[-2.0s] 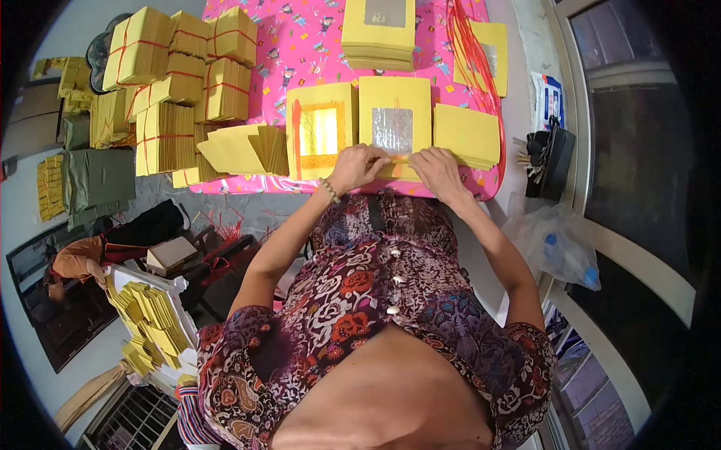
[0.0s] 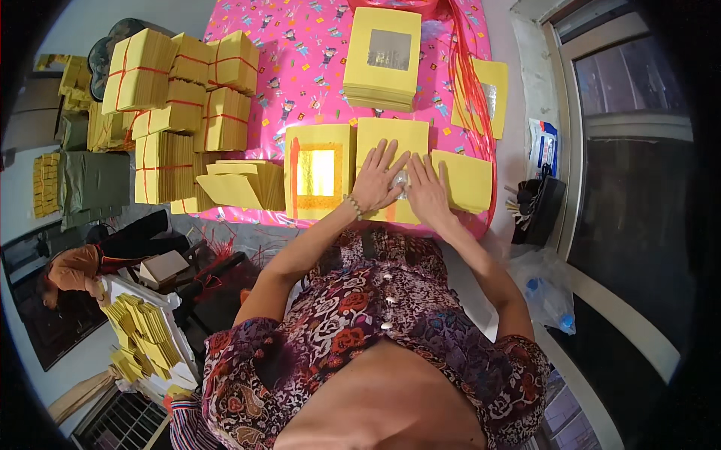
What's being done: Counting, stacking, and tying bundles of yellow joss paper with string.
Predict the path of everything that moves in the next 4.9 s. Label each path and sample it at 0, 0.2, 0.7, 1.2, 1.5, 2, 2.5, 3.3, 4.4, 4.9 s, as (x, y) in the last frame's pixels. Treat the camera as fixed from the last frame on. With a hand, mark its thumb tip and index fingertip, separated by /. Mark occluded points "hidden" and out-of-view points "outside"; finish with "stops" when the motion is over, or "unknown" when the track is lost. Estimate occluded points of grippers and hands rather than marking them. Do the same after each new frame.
yellow joss paper with silver foil square: (393, 146) (395, 146) (394, 148) (397, 141) (419, 148) (463, 179) stops
yellow joss paper with silver foil square: (392, 208) (392, 208) (392, 208) (392, 208) (392, 208) (392, 208) (392, 208) (393, 177) (389, 183) (390, 184)
left hand: (401, 187)/(407, 153) (400, 187)/(406, 152) (389, 182)/(390, 149) (378, 150)/(391, 129) (392, 147)/(412, 125) (433, 184)/(456, 172) (430, 193)/(446, 178) (374, 209)/(383, 190) (380, 203)/(382, 198) (380, 202)/(382, 198)
right hand: (408, 182)/(412, 156) (402, 194)/(410, 162) (399, 181)/(406, 155) (400, 152)/(404, 141) (445, 139)/(455, 133) (479, 177)/(481, 168) (451, 185)/(461, 167) (453, 182)/(460, 164) (404, 208)/(405, 203) (404, 206)/(405, 202)

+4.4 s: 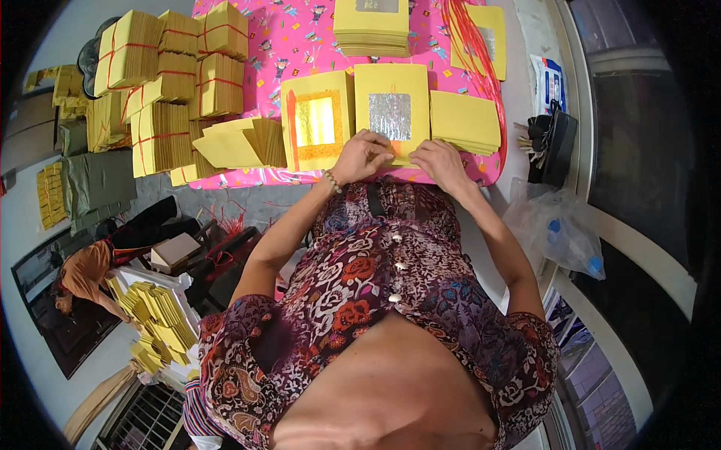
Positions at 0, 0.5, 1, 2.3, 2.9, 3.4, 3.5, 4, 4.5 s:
yellow joss paper with silver foil square: (391, 114) (392, 114) (393, 113) (398, 89) (401, 93) (404, 93) (403, 93) (400, 91) (398, 86)
left hand: (388, 158)/(390, 153) (389, 158)/(390, 153) (389, 158)/(392, 150) (412, 141)/(415, 104) stops
right hand: (415, 163)/(415, 158) (415, 161)/(415, 157) (410, 162)/(412, 155) (412, 80)/(409, 73) (420, 108)/(421, 88) (414, 155)/(416, 125) (412, 155)/(413, 125) (406, 140)/(409, 116) (399, 113)/(401, 116)

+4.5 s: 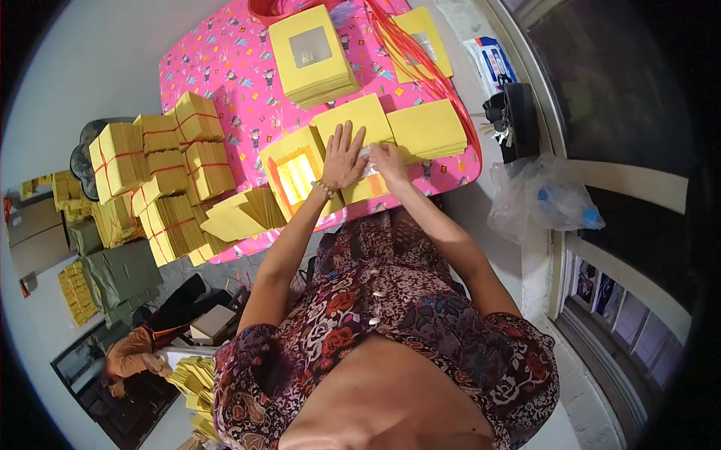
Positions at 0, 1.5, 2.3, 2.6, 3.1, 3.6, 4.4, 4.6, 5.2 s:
yellow joss paper with silver foil square: (354, 124) (424, 132) (425, 129) (431, 126) stops
yellow joss paper with silver foil square: (368, 175) (368, 175) (368, 175) (368, 175) (357, 152) (352, 147) (350, 128) stops
left hand: (367, 158)/(362, 127) (419, 166)/(434, 141) (415, 172)/(434, 129) (400, 172)/(418, 128) (371, 204)/(366, 182) (365, 184)/(361, 175) unknown
right hand: (369, 145)/(373, 147) (428, 147)/(432, 148) (435, 155)/(447, 153) (402, 195)/(399, 184) (397, 187)/(397, 182) (389, 171)/(392, 167) (367, 106)/(368, 101) (368, 107)/(367, 102) (376, 120)/(371, 106)

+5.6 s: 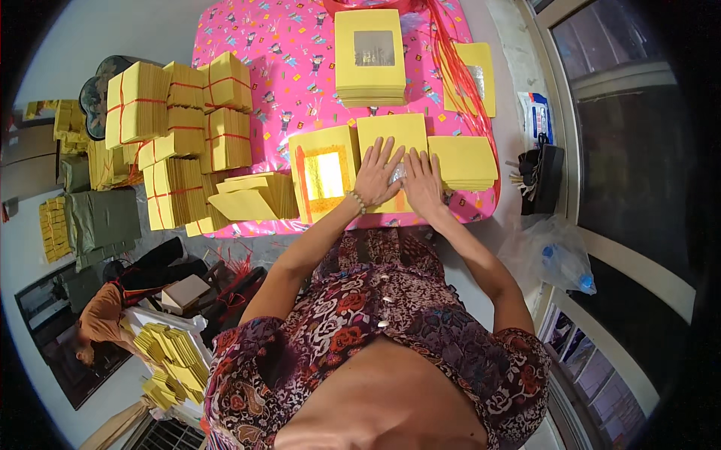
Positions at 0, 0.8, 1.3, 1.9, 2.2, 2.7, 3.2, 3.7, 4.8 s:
yellow joss paper with silver foil square: (393, 138) (387, 135) (392, 133) (395, 133) (395, 132) (396, 133) (399, 128) (454, 146) hidden
stack of folded yellow joss paper: (252, 197) (252, 197) (252, 197) (252, 197) (266, 195) (264, 196) (269, 171) (365, 126) (435, 151)
stack of folded yellow joss paper: (466, 184) (466, 184) (466, 184) (466, 184) (466, 184) (466, 184) (466, 184) (466, 184) (440, 185)
left hand: (400, 183)/(401, 148) (394, 180)/(387, 147) (389, 162)/(386, 144) (253, 213)/(249, 221) (262, 195)/(267, 197) (261, 192)/(267, 193) (250, 176)/(265, 163) (344, 114)/(357, 116) (454, 140)/(447, 146)
right hand: (404, 180)/(408, 154) (399, 175)/(403, 155) (404, 145)/(402, 152) (405, 147)/(405, 155) (404, 145)/(405, 155) (406, 145)/(406, 154) (412, 138)/(410, 136) (464, 158)/(459, 154) (436, 172)/(440, 165)

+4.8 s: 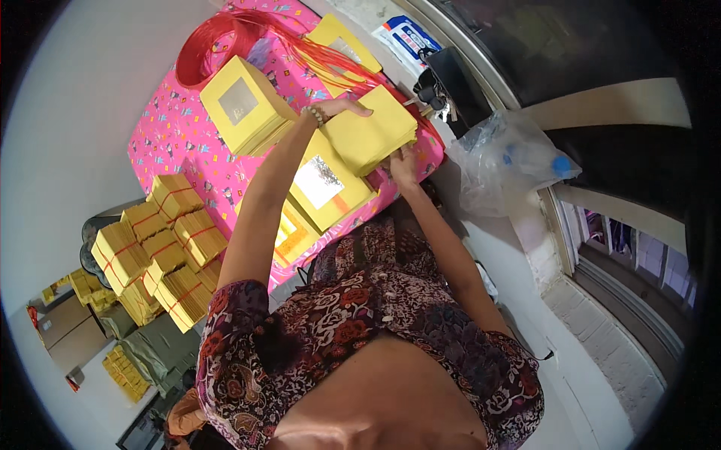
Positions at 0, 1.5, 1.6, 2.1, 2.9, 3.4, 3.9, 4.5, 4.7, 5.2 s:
stack of folded yellow joss paper: (370, 130) (374, 143) (373, 142) (384, 142) (375, 145) (381, 143) stops
red plastic string: hidden hidden hidden hidden hidden hidden hidden (354, 92) (337, 85) (349, 86)
left hand: (378, 110)/(380, 118) (374, 128)/(383, 135) (370, 128)/(381, 134) (374, 129)/(386, 135) (381, 103)/(377, 113) (379, 110)/(384, 113) (377, 116)/(384, 116) (354, 92)/(353, 99) (331, 97)/(327, 90) (336, 94)/(332, 90)
right hand: (389, 144)/(390, 136) (414, 127)/(406, 127) (409, 124)/(403, 123) (410, 128)/(396, 132) (413, 168)/(388, 160) (421, 159)/(394, 141) (429, 177)/(432, 158) (373, 178)/(374, 155) stops

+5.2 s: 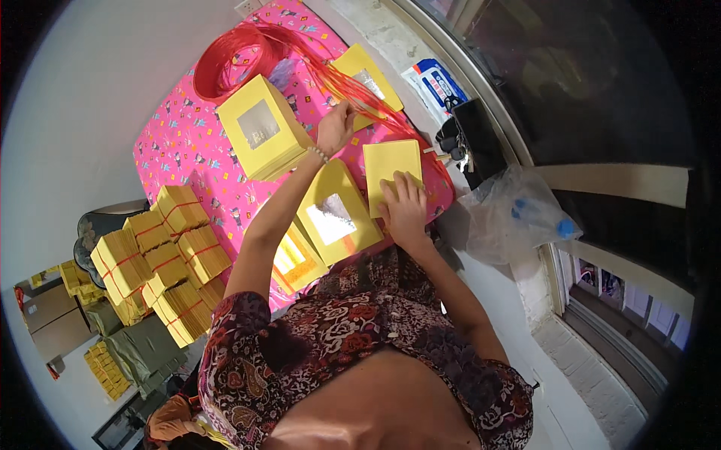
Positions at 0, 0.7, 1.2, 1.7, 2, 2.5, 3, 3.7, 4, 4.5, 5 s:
red plastic string: (366, 111) (388, 159) (388, 165) (389, 165) (387, 168) (391, 168) (388, 169) (384, 170) (391, 174) (394, 174) (401, 176)
left hand: (353, 118)/(350, 114) (388, 180)/(389, 174) (380, 162)/(371, 163) (387, 167)/(372, 170) (379, 166)/(371, 168) (376, 168)/(369, 170) (358, 165)/(356, 169) (359, 161)/(358, 167) (369, 157)/(371, 162) (364, 160)/(366, 165) (362, 162)/(368, 166)
right hand: (383, 205)/(386, 182) (394, 164)/(397, 163) (395, 161)/(400, 161) (392, 162)/(396, 161) (391, 162)/(396, 161) (409, 158)/(412, 158) (420, 164)/(420, 166) (407, 164)/(409, 166) (414, 169)/(415, 171) stops

